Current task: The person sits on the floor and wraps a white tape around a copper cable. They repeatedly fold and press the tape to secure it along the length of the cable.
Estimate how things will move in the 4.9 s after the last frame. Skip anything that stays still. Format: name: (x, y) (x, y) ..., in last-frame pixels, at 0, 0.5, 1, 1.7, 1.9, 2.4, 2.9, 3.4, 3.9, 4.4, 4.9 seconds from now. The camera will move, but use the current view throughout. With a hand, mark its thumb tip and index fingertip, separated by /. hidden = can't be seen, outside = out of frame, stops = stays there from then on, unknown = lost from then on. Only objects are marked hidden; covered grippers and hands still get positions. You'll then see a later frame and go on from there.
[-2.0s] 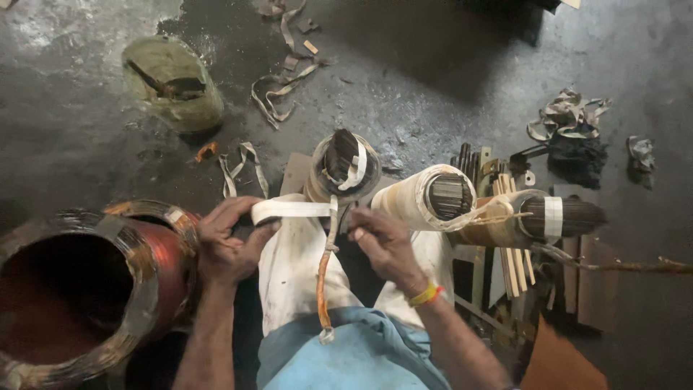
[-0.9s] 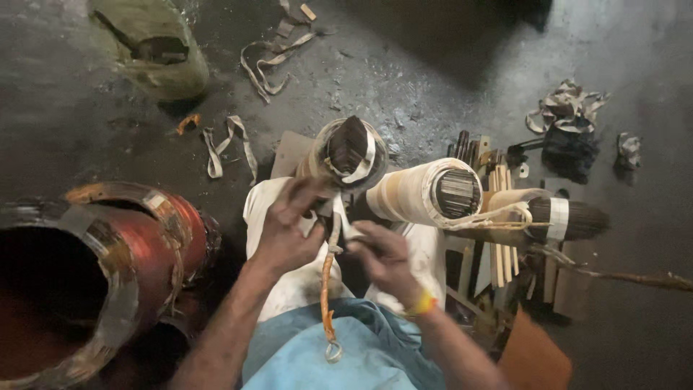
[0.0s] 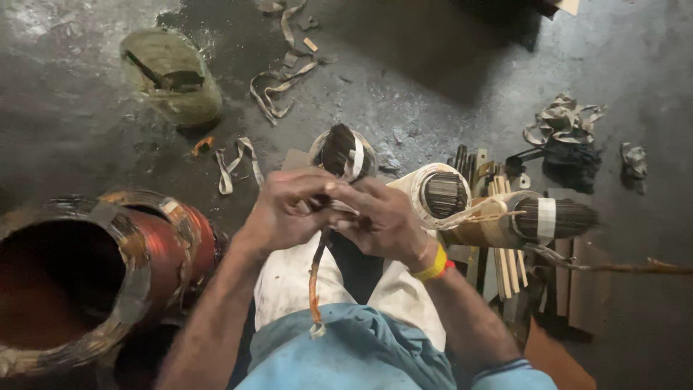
roll of white cloth tape: (340, 206) (321, 230) (326, 210) (321, 232) (320, 237) (321, 221) (359, 246) (317, 236) (323, 235) (349, 250) (304, 242)
copper cable with looped end: (316, 263) (311, 265) (308, 266) (319, 268) (313, 269) (306, 269) (318, 266) (311, 261) (301, 286) (321, 263) (314, 260)
left hand: (340, 214)/(347, 187) (328, 240)/(323, 220) (319, 233)/(315, 201) (338, 254)/(332, 212) (325, 243)/(320, 220) (329, 236)/(326, 185) (331, 250)/(326, 214) (311, 242)/(315, 217) (327, 248)/(319, 195) (339, 268)/(330, 225) (307, 252)/(309, 228)
right hand: (336, 225)/(336, 184) (323, 243)/(319, 233) (332, 242)/(342, 192) (326, 247)/(325, 223) (323, 253)/(320, 228) (330, 247)/(350, 191) (349, 253)/(354, 237) (316, 257)/(311, 238) (320, 256)/(331, 208) (337, 262)/(338, 246) (313, 270)/(305, 252)

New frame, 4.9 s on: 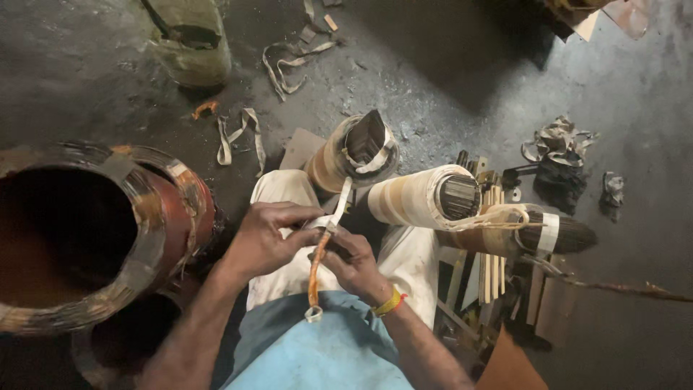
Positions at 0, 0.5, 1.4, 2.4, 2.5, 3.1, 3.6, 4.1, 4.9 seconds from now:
roll of white cloth tape: (316, 225) (350, 223) (327, 246) (351, 255) (344, 250) (289, 216) (385, 261) (383, 263) (380, 267)
copper cable with looped end: (322, 245) (328, 261) (320, 241) (337, 245) (331, 248) (333, 242) (333, 242) (321, 244) (341, 238)
left hand: (319, 237)/(323, 211) (350, 239)/(358, 183) (319, 242)/(336, 220) (352, 268)/(348, 228) (354, 262)/(348, 227) (306, 238)/(309, 192) (335, 244)/(335, 203) (319, 255)/(326, 231) (337, 243)/(336, 203)
right hand: (319, 255)/(313, 235) (348, 242)/(377, 193) (318, 254)/(317, 233) (348, 264)/(351, 250) (335, 256)/(333, 242) (350, 260)/(352, 224) (371, 271)/(383, 246) (318, 267)/(321, 239) (368, 274)/(381, 250)

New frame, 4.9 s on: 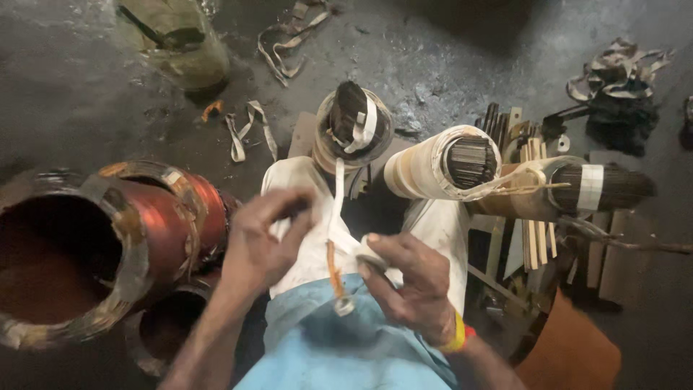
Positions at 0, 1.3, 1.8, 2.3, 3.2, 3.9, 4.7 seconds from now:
roll of white cloth tape: (372, 256) (367, 256) (314, 252) (253, 248) hidden (305, 242) hidden
left hand: (330, 233)/(324, 191) (342, 238)/(340, 173) (340, 269)/(339, 235) (271, 264)/(273, 217) (330, 275)/(333, 246) (304, 272)/(312, 217) (334, 293)/(329, 258)
right hand: (362, 264)/(369, 238) (347, 265)/(352, 232) (330, 275)/(326, 245) (342, 266)/(344, 226) (329, 272)/(320, 261) (354, 279)/(364, 220) (328, 294)/(319, 271)

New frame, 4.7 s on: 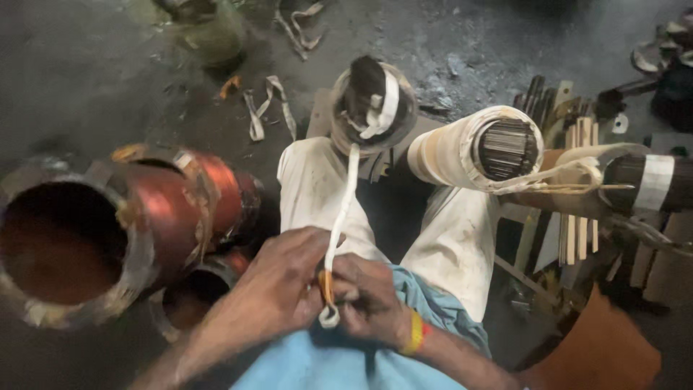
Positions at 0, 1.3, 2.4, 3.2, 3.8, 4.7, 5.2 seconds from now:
roll of white cloth tape: hidden (395, 284) (360, 280) (314, 284) (274, 288) (348, 291) (263, 306)
copper cable with looped end: (337, 231) (347, 228) (347, 228) (348, 226) (311, 235) (356, 223) (342, 224)
left hand: (340, 289)/(337, 251) (330, 287)/(334, 232) (380, 308)/(399, 228) (337, 309)/(344, 270) (291, 324)/(286, 261) (350, 312)/(354, 274) (279, 332)/(283, 282)
right hand: (335, 288)/(326, 265) (384, 304)/(396, 272) (378, 309)/(389, 254) (343, 305)/(332, 282) (369, 310)/(370, 254) (361, 318)/(356, 306) (354, 316)/(342, 286)

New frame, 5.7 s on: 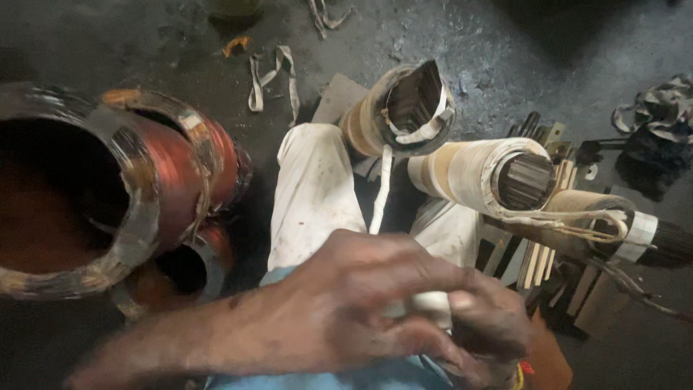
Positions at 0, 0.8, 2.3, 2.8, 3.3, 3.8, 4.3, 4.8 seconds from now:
roll of white cloth tape: (429, 305) hidden (391, 294) (397, 278) (406, 257) (380, 269) (372, 270) (361, 272)
copper cable with looped end: (377, 220) (372, 236) (377, 235) (363, 236) (364, 304) (373, 240) (357, 233) (380, 257)
left hand: (426, 330)/(447, 270) (372, 336)/(375, 289) (365, 321)/(372, 257) (330, 312)/(358, 255) (424, 280)/(441, 214) (343, 294)/(359, 239) (318, 281)/(350, 236) (349, 293)/(380, 197)
right hand: (444, 307)/(431, 265) (365, 334)/(359, 309) (378, 319)/(373, 299) (332, 318)/(333, 292) (410, 302)/(432, 215) (383, 293)/(372, 267) (325, 274)/(326, 261) (365, 301)/(380, 246)

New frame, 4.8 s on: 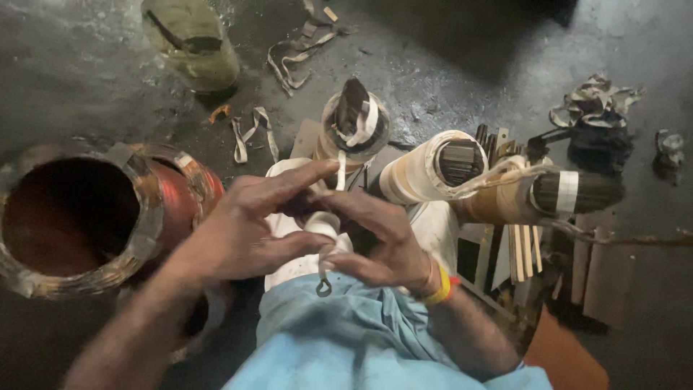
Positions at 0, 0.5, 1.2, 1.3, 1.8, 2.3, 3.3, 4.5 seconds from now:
roll of white cloth tape: (323, 227) (291, 232) (312, 242) (303, 250) (301, 244) (330, 251) (358, 282) (363, 257)
copper cable with looped end: (334, 211) (347, 180) (328, 215) (327, 216) (325, 217) (327, 219) (334, 212) (341, 219)
left hand: (316, 246)/(324, 164) (315, 238)/(307, 194) (291, 229)/(308, 218) (290, 230)/(306, 223) (286, 226)/(302, 225) (311, 235)/(314, 209) (362, 301)/(332, 262) (349, 283)/(353, 294)
right hand: (333, 255)/(334, 205) (296, 251)/(291, 203) (322, 253)/(318, 231) (316, 252)/(310, 231) (320, 261)/(320, 229) (327, 266)/(335, 245) (360, 296)/(363, 268) (338, 266)/(348, 267)

